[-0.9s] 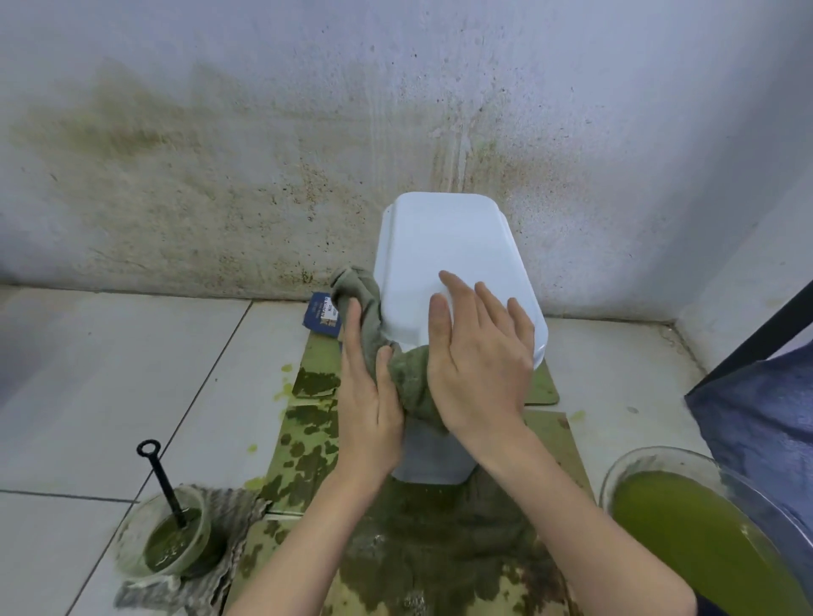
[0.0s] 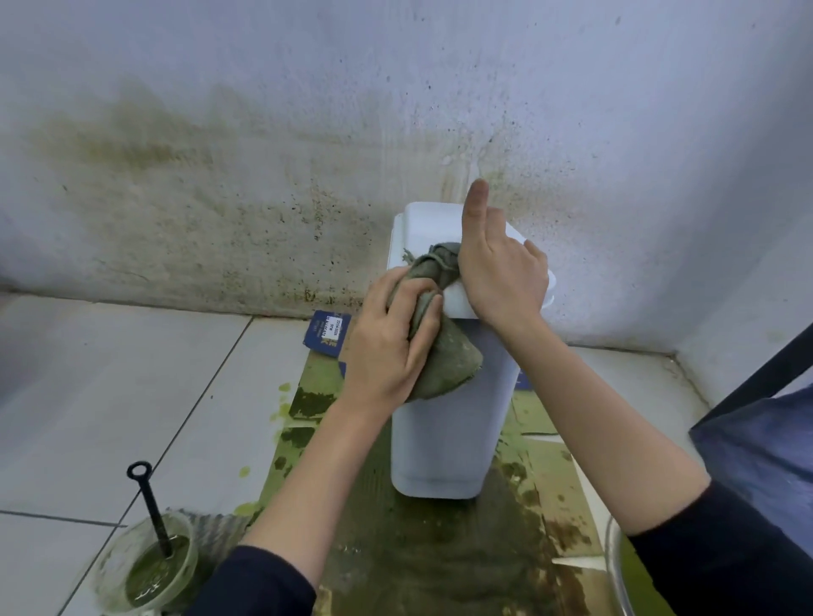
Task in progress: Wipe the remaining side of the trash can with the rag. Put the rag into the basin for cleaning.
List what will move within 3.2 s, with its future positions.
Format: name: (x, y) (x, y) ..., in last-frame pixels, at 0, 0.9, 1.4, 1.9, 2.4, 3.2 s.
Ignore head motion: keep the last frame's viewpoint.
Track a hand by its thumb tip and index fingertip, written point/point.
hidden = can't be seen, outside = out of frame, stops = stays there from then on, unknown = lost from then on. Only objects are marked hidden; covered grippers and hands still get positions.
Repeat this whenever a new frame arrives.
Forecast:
green rag: (438, 330) (411, 412) (403, 334) (375, 363) (590, 377) outside
gray trash can with white lid: (460, 349) (457, 335) (466, 339) (452, 363) (447, 378) (447, 378)
left hand: (430, 288)/(427, 284) (456, 432)/(420, 400) (410, 326)/(368, 298) (366, 339)/(367, 303) (639, 322)/(588, 222) outside/(801, 428)
right hand: (474, 190)/(465, 213) (439, 183)/(443, 185) (486, 178)/(458, 193) (518, 338)/(491, 287) (648, 272)/(546, 309) outside

